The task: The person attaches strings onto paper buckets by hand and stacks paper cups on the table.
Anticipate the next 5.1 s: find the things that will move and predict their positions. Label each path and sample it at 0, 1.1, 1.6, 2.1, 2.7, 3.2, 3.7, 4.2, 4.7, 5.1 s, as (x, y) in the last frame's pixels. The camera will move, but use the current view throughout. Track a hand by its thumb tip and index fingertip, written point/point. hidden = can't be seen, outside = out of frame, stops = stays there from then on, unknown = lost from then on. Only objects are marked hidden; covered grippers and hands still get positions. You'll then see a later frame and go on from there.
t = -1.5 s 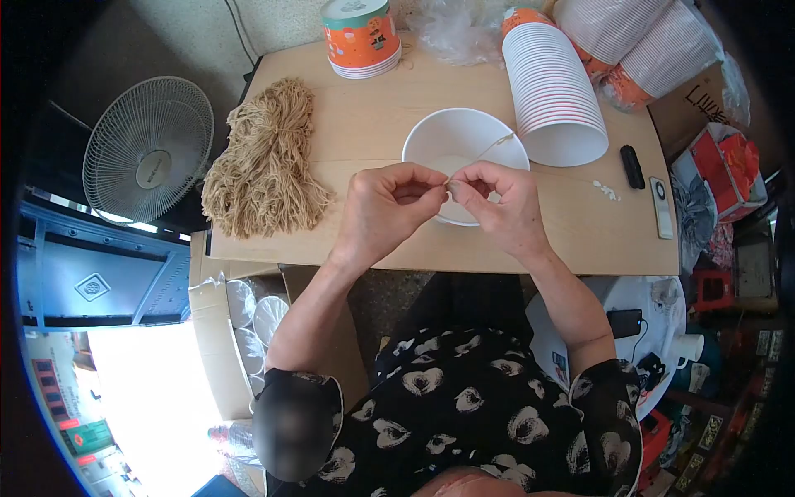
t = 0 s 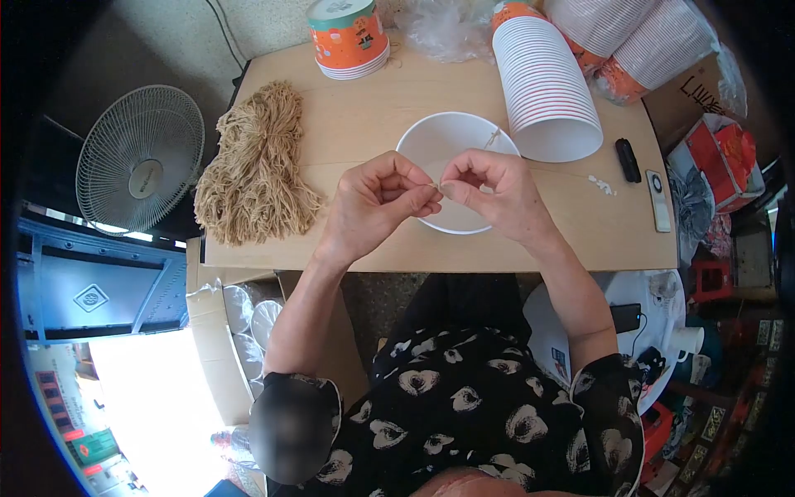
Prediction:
orange and white paper bucket: (457, 164) (457, 164) (457, 164) (457, 164) (457, 164) (458, 215) (437, 242) (374, 174) outside (346, 9)
tan string: (440, 188) (440, 185) (438, 187) (446, 178) (463, 184) (521, 224) (493, 281) (423, 225) hidden hidden
left hand: (428, 190)/(427, 186) (430, 193)/(429, 187) (422, 201)/(430, 168) (434, 197)/(437, 180) (435, 200)/(416, 145) (412, 173)/(420, 155) (416, 185)/(428, 177) (284, 181)/(341, 151) outside (349, 12)/outside
right hand: (447, 188)/(446, 184) (446, 183)/(442, 180) (450, 179)/(452, 183) (450, 180)/(451, 176) (475, 187)/(475, 183) (494, 153)/(492, 156) (472, 187)/(459, 174) (411, 119)/(408, 99) outside outside

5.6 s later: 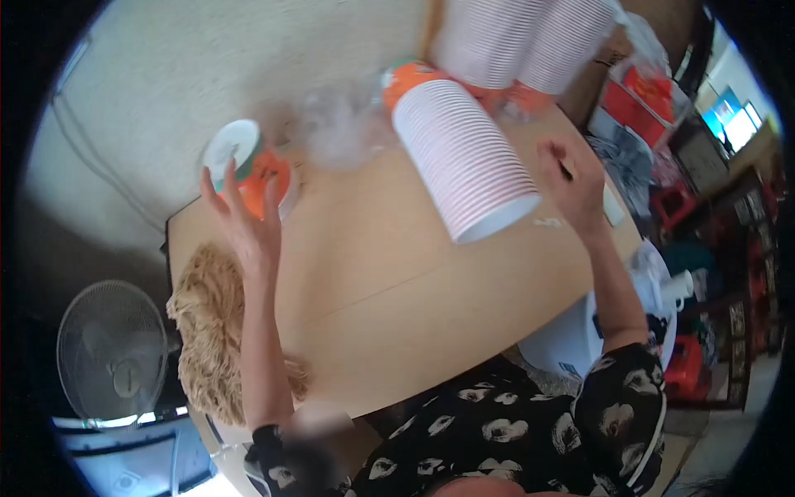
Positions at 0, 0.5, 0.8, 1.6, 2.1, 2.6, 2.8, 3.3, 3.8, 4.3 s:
orange and white paper bucket: hidden (516, 229) (503, 240) (552, 334) (449, 362) (416, 331) (414, 333) (403, 331) stops
tan string: hidden hidden hidden hidden hidden hidden hidden (299, 405) (365, 416) (442, 419)
left hand: (275, 181)/(234, 161) (471, 242)/(461, 238) (461, 240)/(449, 236) (483, 329)/(471, 314) (370, 370)/(381, 366) (287, 378)/(285, 379) (289, 377)/(285, 377) (288, 402)/(294, 399) (410, 427)/(414, 425) (446, 430)/(448, 429)
right hand: (543, 156)/(545, 144) (536, 199)/(544, 202) (531, 204)/(539, 207) (546, 329)/(567, 255) (447, 377)/(471, 302) (432, 355)/(455, 302) (440, 353)/(459, 307) (445, 367)/(439, 354) (426, 430)/(401, 434) (462, 432)/(453, 425)

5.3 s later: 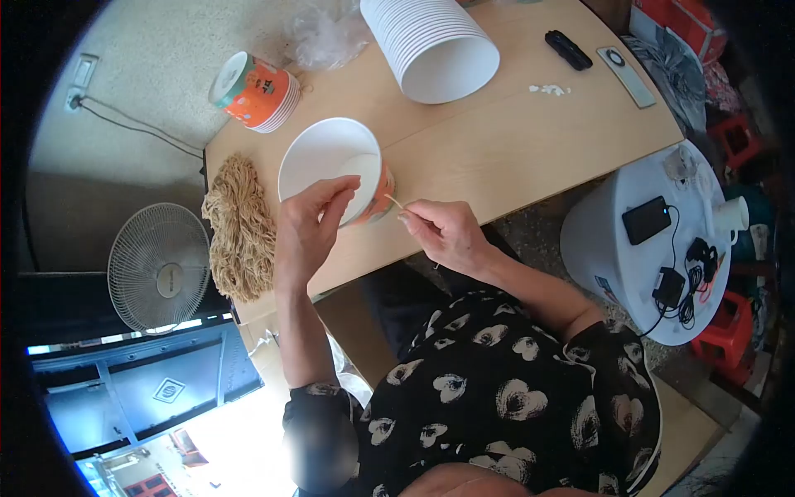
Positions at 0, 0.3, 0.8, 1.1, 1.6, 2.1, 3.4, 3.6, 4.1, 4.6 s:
tan string: (394, 201) (386, 201) (386, 202) (387, 204) (382, 198) (383, 202) (364, 189) (382, 178) (362, 166) (382, 151)
left hand: (348, 195)/(353, 181) (360, 194)/(367, 181) (370, 196)/(374, 189) (374, 197)/(376, 195) (363, 185)/(369, 180) (368, 202)/(372, 199) (347, 178)/(346, 155) (376, 206)/(368, 170) (362, 184)/(357, 151) (393, 163)/(397, 149)
right hand: (406, 219)/(410, 220) (394, 215)/(401, 219) (392, 218)/(408, 225) (392, 217)/(404, 219) (391, 205)/(389, 196) (389, 207)/(388, 200) (370, 194)/(371, 188) (373, 178)/(368, 176) (365, 161)/(360, 161) (383, 136)/(376, 139)

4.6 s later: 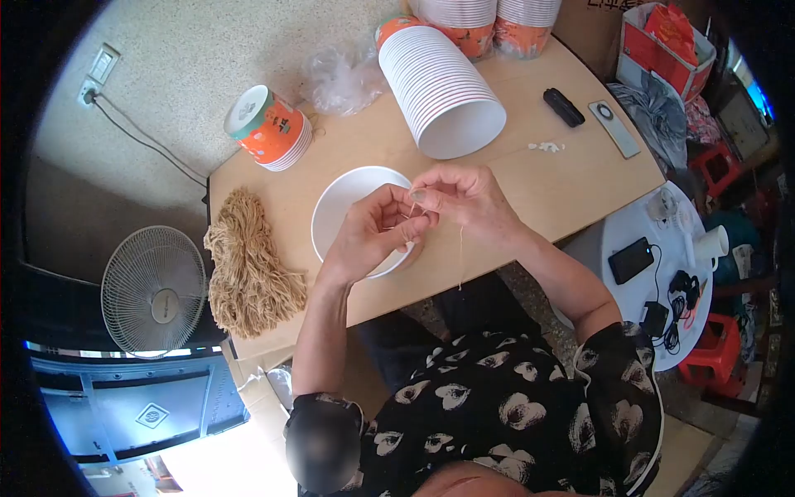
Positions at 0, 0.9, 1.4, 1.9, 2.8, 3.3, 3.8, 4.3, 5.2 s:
tan string: (414, 207) (425, 216) (418, 220) (417, 228) (420, 227) (424, 224) (415, 232) stops
left hand: (423, 220)/(424, 206) (413, 219)/(417, 229) (406, 222)/(416, 226) (403, 222)/(416, 225) (411, 232)/(414, 213) (412, 229)/(415, 238) (406, 224)/(410, 219) (409, 230)/(413, 228) (406, 238)/(410, 231)
right hand: (417, 195)/(409, 197) (437, 208)/(430, 210) (438, 201)/(437, 206) (435, 202)/(429, 206) (423, 220)/(426, 231) (430, 199)/(420, 200) (423, 242)/(431, 231) (423, 234)/(422, 235) (430, 216)/(420, 221)

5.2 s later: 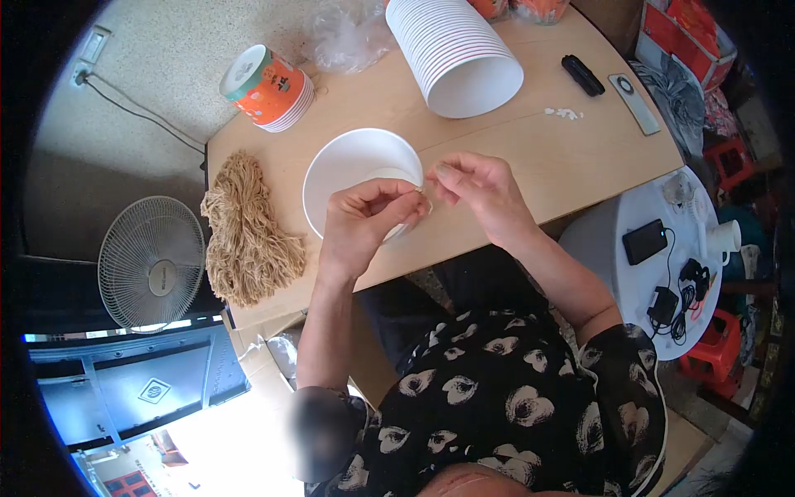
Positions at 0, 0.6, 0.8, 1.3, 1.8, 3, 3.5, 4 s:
orange and white paper bucket: (363, 183) (363, 183) (363, 183) (363, 183) (363, 183) (363, 183) (310, 174) (312, 171)
tan string: (427, 196) (421, 204) (422, 202) (420, 200) (427, 192) (470, 229) (394, 263) (369, 239)
left hand: (412, 197)/(417, 190) (412, 203)/(409, 197) (416, 206)/(412, 199) (416, 207)/(414, 202) (418, 207)/(415, 179) (312, 213)/(287, 181) (353, 147)/(361, 153) (440, 306)/(432, 261)
right hand: (440, 175)/(429, 179) (424, 198)/(418, 194) (428, 198)/(423, 197) (426, 196)/(422, 196) (440, 177)/(433, 182) (502, 245)/(501, 244) (479, 304)/(471, 300) (438, 293)/(437, 291)

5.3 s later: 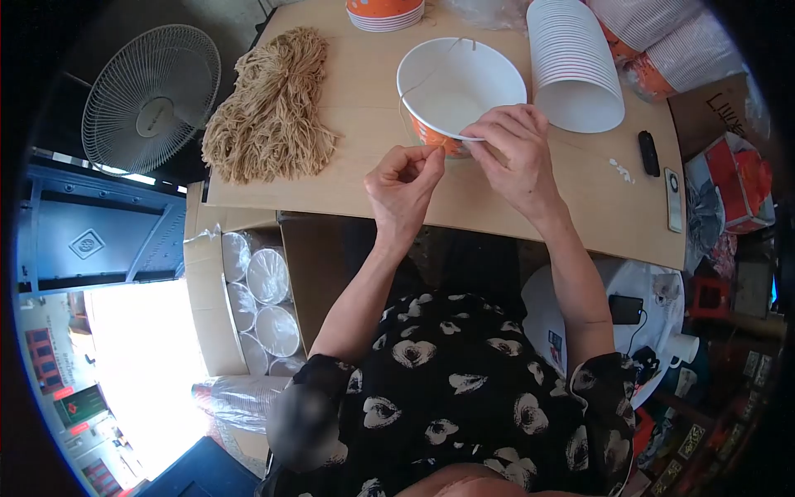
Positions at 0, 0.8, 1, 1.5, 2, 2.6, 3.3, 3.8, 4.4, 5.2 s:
tan string: (416, 124) (417, 119) (420, 124) (423, 124) (456, 98) (491, 117) (474, 159) (467, 139) (459, 119) (447, 116)
left hand: (438, 154)/(435, 155) (446, 144)/(443, 144) (445, 143)/(442, 144) (390, 123)/(387, 114) (442, 86)/(442, 71) (484, 116)/(483, 107) (456, 148)/(469, 137) (452, 137)/(453, 118) (438, 135)/(450, 129) (431, 121)/(433, 113)
right hand: (472, 142)/(472, 137) (471, 121)/(463, 113) (464, 130)/(460, 128) (469, 109)/(471, 111) (468, 96)/(466, 101) (504, 127)/(505, 102) (489, 166)/(488, 160) (484, 132)/(484, 138) (469, 114)/(465, 117) (460, 95)/(447, 97)

